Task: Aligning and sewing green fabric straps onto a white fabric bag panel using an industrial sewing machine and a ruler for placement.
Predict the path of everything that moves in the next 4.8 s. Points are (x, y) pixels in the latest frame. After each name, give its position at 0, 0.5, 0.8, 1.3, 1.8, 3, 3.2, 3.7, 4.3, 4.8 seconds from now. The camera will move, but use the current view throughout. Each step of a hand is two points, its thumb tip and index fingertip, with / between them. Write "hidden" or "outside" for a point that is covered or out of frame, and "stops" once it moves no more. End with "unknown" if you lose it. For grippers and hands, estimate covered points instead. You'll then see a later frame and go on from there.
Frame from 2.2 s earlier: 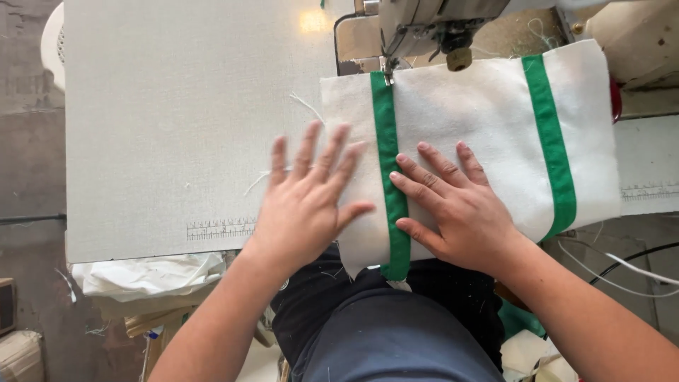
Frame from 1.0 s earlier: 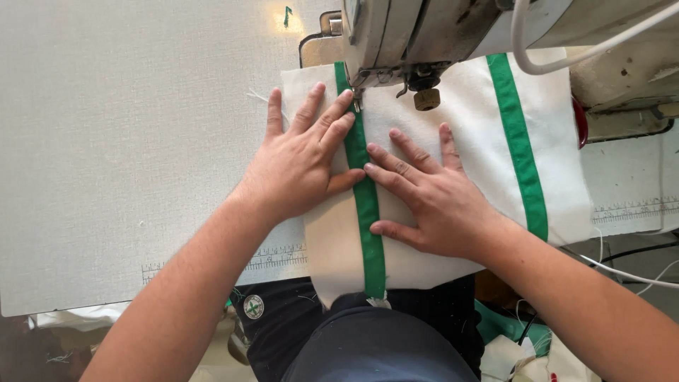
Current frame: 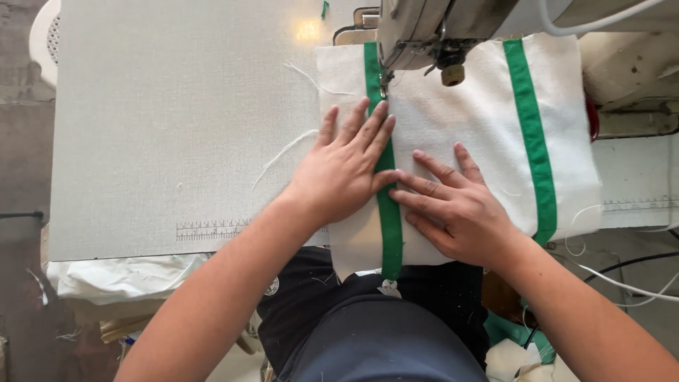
white fabric bag panel with green straps: (456, 154) (461, 150) (459, 154) (462, 156) (451, 158) (449, 142) (449, 128) (456, 135) (448, 131) (446, 122)
left hand: (400, 178)/(393, 119) (388, 254)/(384, 201) (365, 149)/(357, 96) (373, 145)/(339, 89) (408, 200)/(394, 139) (387, 190)/(380, 129) (386, 172)/(379, 113) (384, 252)/(385, 192) (388, 192)/(383, 132) (389, 188)/(379, 125)
right hand: (409, 215)/(392, 196) (413, 225)/(390, 209) (411, 226)/(392, 200) (422, 216)/(408, 194) (579, 171)/(600, 168) (406, 226)/(388, 191) (404, 207)/(387, 173) (424, 211)/(405, 186) (413, 231)/(394, 194) (406, 232)/(388, 186)

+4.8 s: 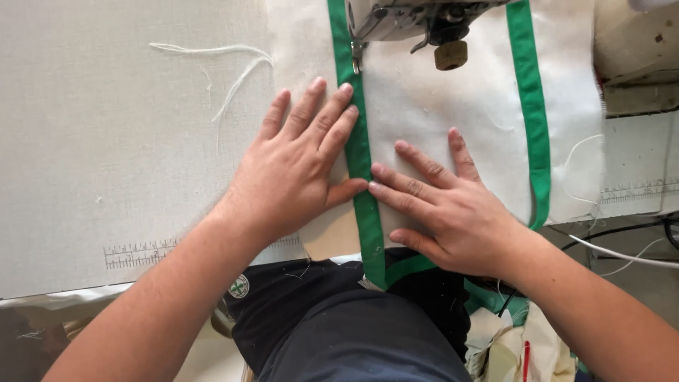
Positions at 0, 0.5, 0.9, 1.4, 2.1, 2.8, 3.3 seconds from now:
white fabric bag panel with green straps: (437, 106) (439, 87) (437, 87) (438, 93) (437, 101) (438, 87) (436, 79)
left hand: (369, 188)/(355, 109) (371, 191)/(358, 114) (352, 168)/(350, 106) (365, 191)/(362, 120) (365, 191)/(360, 119) (368, 192)/(353, 131) (371, 189)/(354, 121)
right hand: (391, 239)/(368, 186) (385, 224)/(364, 173) (388, 239)/(362, 197) (392, 213)/(377, 179) (404, 244)/(396, 229) (394, 246)/(373, 218) (399, 251)/(376, 218)

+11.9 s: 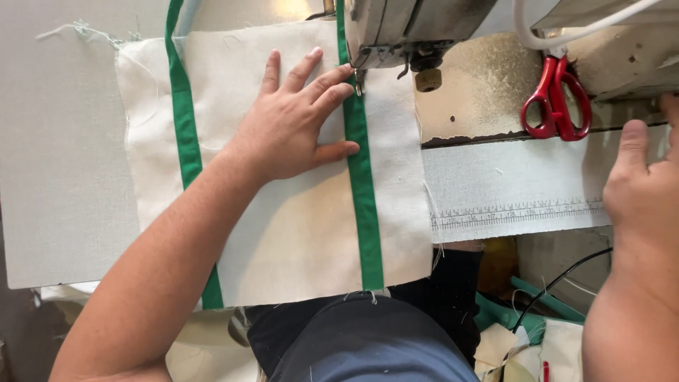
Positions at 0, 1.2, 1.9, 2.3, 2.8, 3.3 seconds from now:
white fabric bag panel with green straps: (274, 170) (274, 103) (273, 93) (273, 59) (265, 25) (261, 18)
left hand: (360, 148)/(350, 88) (375, 188)/(365, 108) (373, 196)/(363, 131) (371, 157)/(357, 92) (366, 101)/(353, 41) (363, 87)/(353, 25)
right hand: (635, 121)/(669, 99) (389, 218)/(371, 180) (394, 230)/(378, 201) (387, 188)/(373, 159) (382, 136)/(372, 107) (633, 115)/(662, 95)

